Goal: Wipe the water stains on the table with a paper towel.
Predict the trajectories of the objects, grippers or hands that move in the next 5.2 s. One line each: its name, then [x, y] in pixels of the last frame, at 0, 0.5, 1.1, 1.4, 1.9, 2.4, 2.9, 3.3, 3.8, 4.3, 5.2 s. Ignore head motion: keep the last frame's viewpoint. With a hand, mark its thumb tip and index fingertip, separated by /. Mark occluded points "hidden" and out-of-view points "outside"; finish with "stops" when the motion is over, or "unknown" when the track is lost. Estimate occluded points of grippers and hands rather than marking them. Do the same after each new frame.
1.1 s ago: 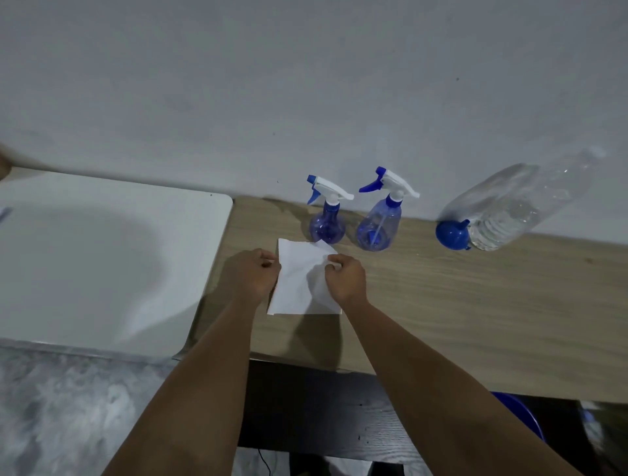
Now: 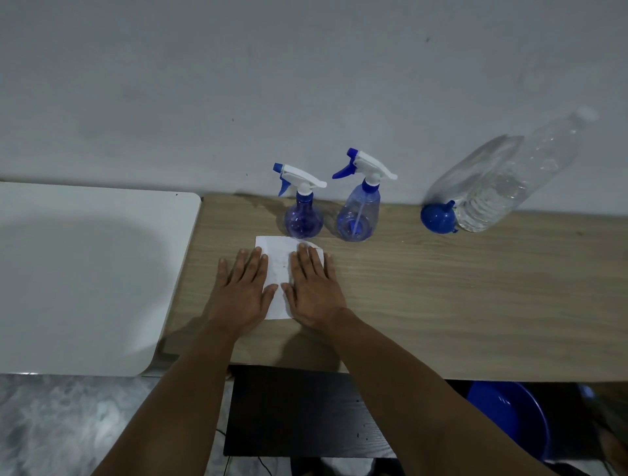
white paper towel: [285, 275] [338, 275] [430, 267] [485, 270] [553, 285] [561, 298] [541, 300] [473, 301] [302, 283] [226, 288] [295, 347]
left hand: [274, 283]/[262, 255] [328, 286]/[313, 259] [425, 279]/[404, 255] [482, 281]/[463, 254] [539, 287]/[521, 259] [547, 300]/[532, 272] [531, 305]/[522, 277] [460, 309]/[453, 280] [290, 300]/[282, 273] [206, 304]/[198, 280] [285, 356]/[275, 322]
right hand: [285, 283]/[296, 253] [343, 284]/[347, 253] [438, 276]/[435, 249] [492, 279]/[490, 252] [566, 297]/[569, 271] [583, 306]/[576, 281] [557, 313]/[547, 289] [479, 314]/[477, 291] [306, 293]/[312, 265] [239, 296]/[236, 264] [309, 363]/[305, 331]

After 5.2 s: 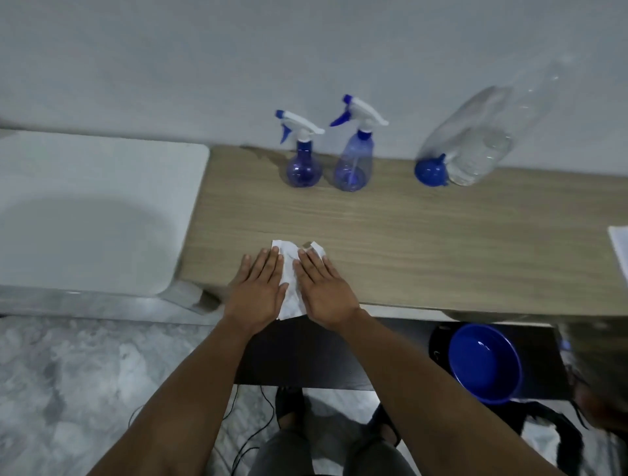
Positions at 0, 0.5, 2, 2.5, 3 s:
white paper towel: [292, 278] [463, 283] [518, 331] outside outside
left hand: [284, 284]/[276, 256] [459, 288]/[447, 260] [506, 317]/[510, 311] outside outside
right hand: [304, 289]/[301, 266] [480, 298]/[469, 272] [550, 352]/[529, 338] outside outside

